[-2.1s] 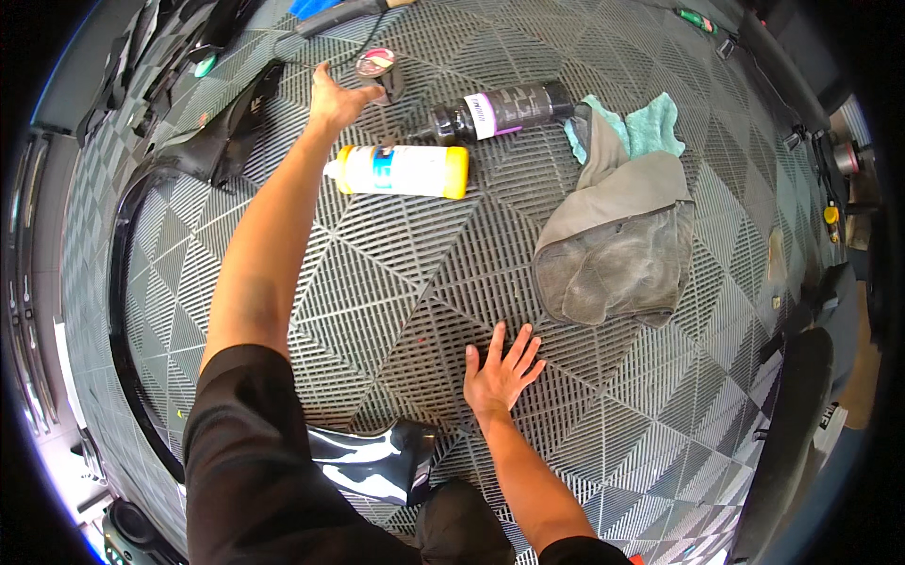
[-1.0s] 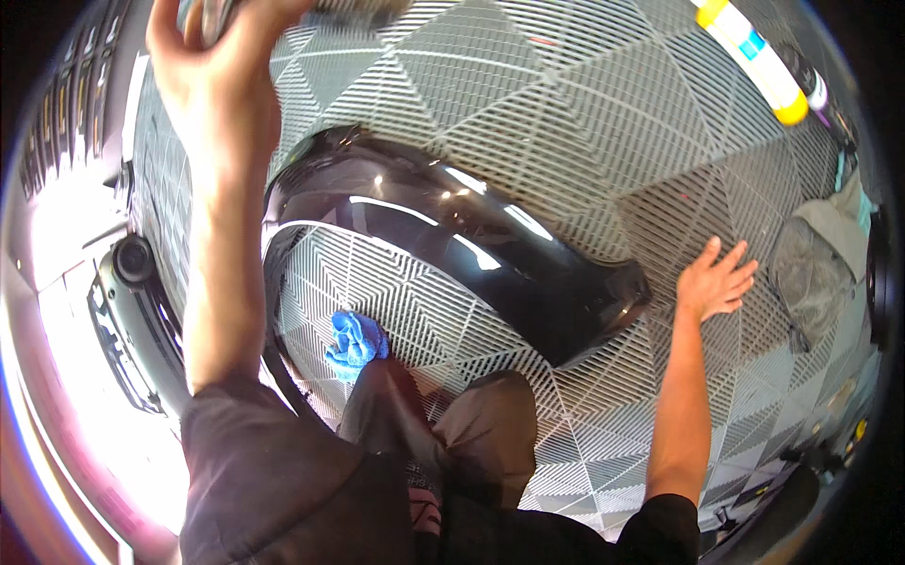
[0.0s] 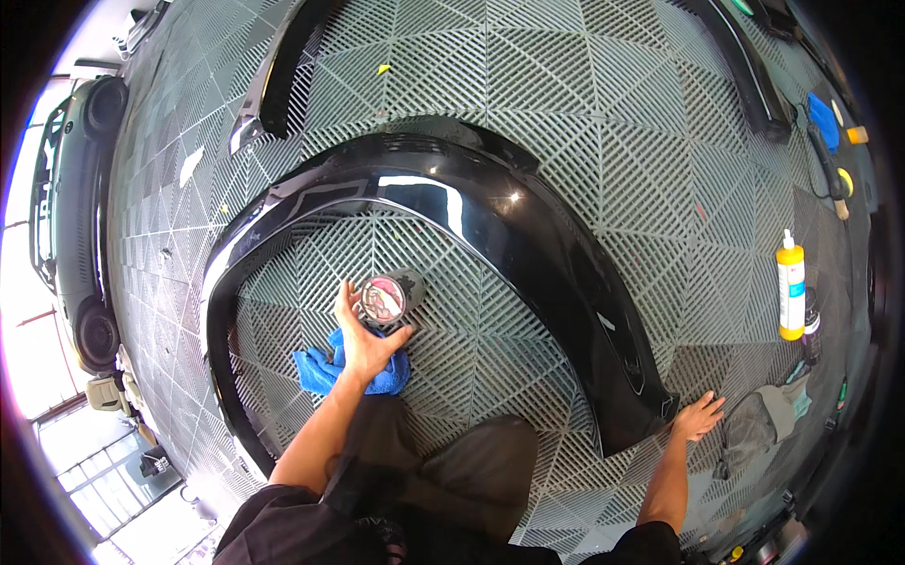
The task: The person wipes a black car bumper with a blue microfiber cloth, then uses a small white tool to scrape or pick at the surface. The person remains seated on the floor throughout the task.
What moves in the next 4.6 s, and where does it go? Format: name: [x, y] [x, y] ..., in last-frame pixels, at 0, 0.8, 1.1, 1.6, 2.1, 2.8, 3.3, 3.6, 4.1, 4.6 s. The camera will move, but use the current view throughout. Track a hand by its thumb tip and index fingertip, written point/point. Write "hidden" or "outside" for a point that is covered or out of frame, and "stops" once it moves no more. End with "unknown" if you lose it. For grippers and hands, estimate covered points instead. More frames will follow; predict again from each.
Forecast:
small white paper strip: [387, 301] [392, 303] [392, 303] [392, 303] [406, 302] [448, 315] [465, 349] [462, 352] [498, 352] [511, 354]
left hand: [402, 328]/[341, 285] [354, 307]/[322, 285] [356, 309]/[323, 286] [357, 306]/[323, 284] [364, 304]/[329, 281] [363, 305]/[332, 277] [393, 332]/[399, 282] [385, 328]/[395, 281] [383, 320]/[389, 279] [378, 319]/[395, 278]
right hand: [709, 393]/[723, 399] [469, 357]/[493, 331] [469, 341]/[502, 323] [448, 337]/[481, 317] [407, 309]/[414, 291] [448, 322]/[462, 322] [461, 356]/[474, 343] [450, 364]/[474, 339] [485, 355]/[490, 349] [499, 356]/[503, 351]

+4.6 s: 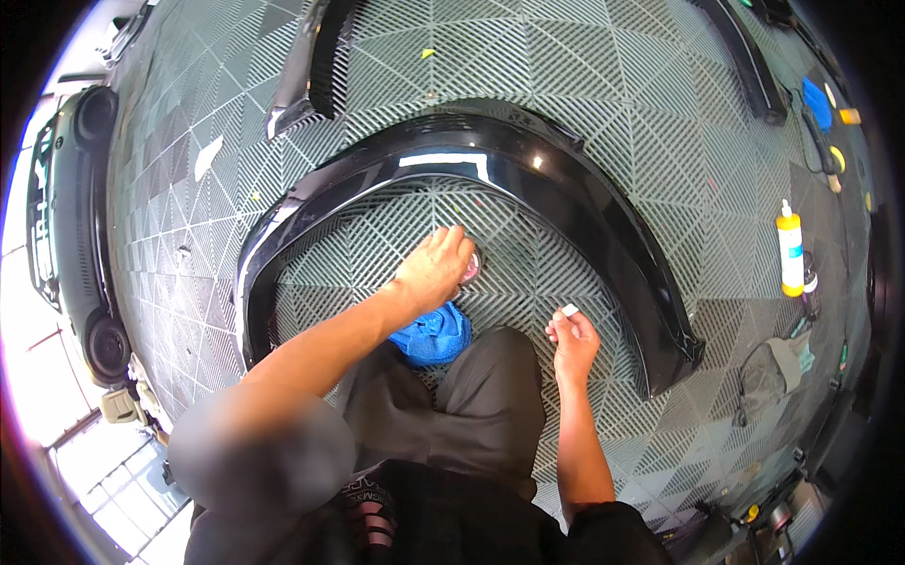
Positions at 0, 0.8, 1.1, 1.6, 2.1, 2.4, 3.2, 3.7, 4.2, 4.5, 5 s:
round paint can lid: [468, 264] [467, 274] [459, 260] [414, 278] [357, 250] [361, 257] stops
small white paper strip: [568, 311] [574, 320] [565, 312] [556, 306] [519, 286] [508, 273] [466, 250] stops
left hand: [451, 287]/[468, 247] [456, 293]/[467, 248] [457, 266]/[458, 241] [409, 292]/[411, 283] [357, 269]/[355, 264] [341, 303]/[336, 295] [331, 296]/[305, 294] [332, 296]/[304, 294] unknown
right hand: [558, 314]/[559, 310] [565, 322]/[567, 319] [555, 316]/[558, 313] [548, 311]/[552, 309] [513, 290]/[521, 284] [503, 279]/[509, 270] [469, 257]/[477, 248] stops

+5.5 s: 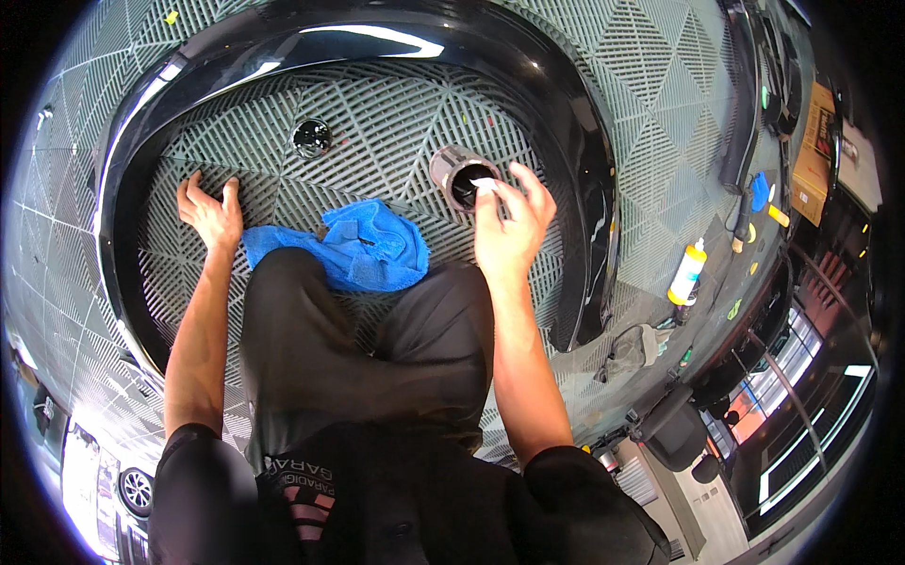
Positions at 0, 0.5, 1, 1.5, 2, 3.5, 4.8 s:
small white paper strip: [484, 184] [525, 199] [488, 203] [229, 159] outside outside [146, 53]
left hand: [232, 181]/[194, 172] [230, 191]/[197, 177] [195, 221]/[169, 200] [51, 135]/[47, 141] [126, 50]/[101, 69] [110, 65]/[83, 79] unknown
right hand: [485, 192]/[494, 185] [530, 202]/[528, 200] [488, 210]/[495, 191] [219, 184]/[237, 136] outside [190, 2]/outside [145, 58]/[149, 42]

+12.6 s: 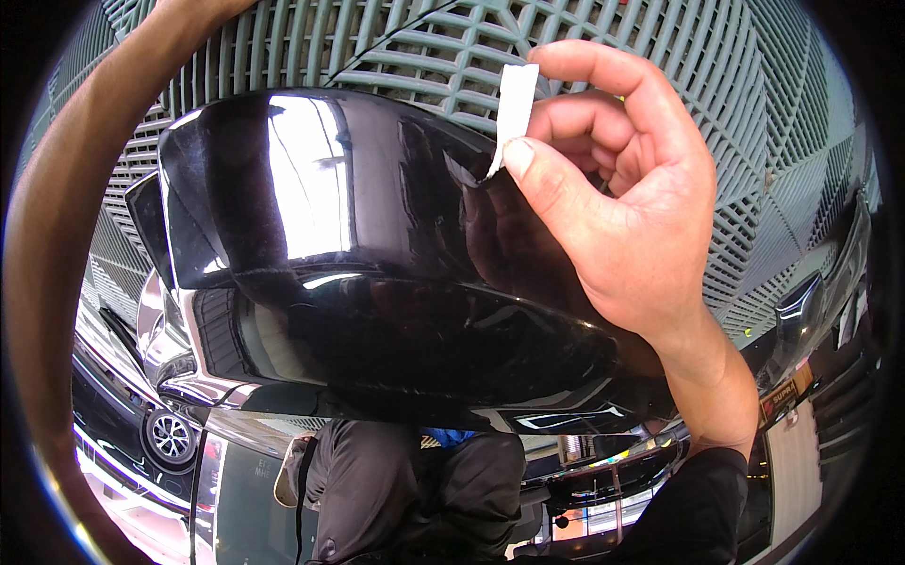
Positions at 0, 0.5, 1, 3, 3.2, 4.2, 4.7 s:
small white paper strip: [513, 113] [518, 111] [527, 96] [667, 456] [634, 472] [656, 411] [653, 408]
right hand: [515, 156]/[535, 61] [516, 151]/[537, 59] [525, 141]/[541, 49] [657, 472]/[685, 421] [627, 486]/[650, 448] [655, 416]/[658, 408] [649, 414]/[656, 405]

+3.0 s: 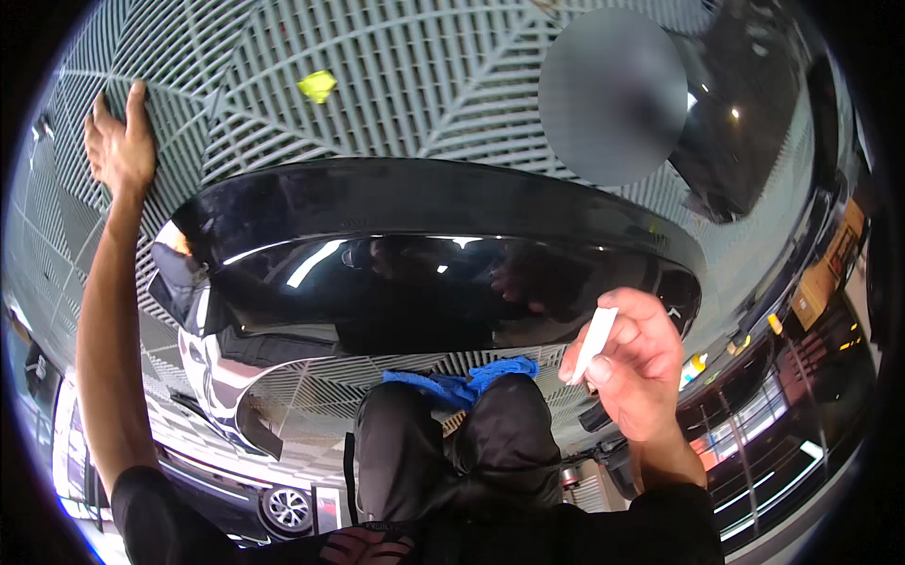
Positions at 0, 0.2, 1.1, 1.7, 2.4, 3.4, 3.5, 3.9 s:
small white paper strip: [594, 342] [608, 377] [702, 312] [699, 310] hidden hidden hidden hidden
right hand: [588, 365]/[601, 292] [605, 395]/[620, 343] [703, 317]/[704, 308] [697, 318]/[701, 306] [703, 313]/[706, 308] [707, 308]/[707, 308] [710, 304]/[710, 304] [706, 317]/[704, 318]

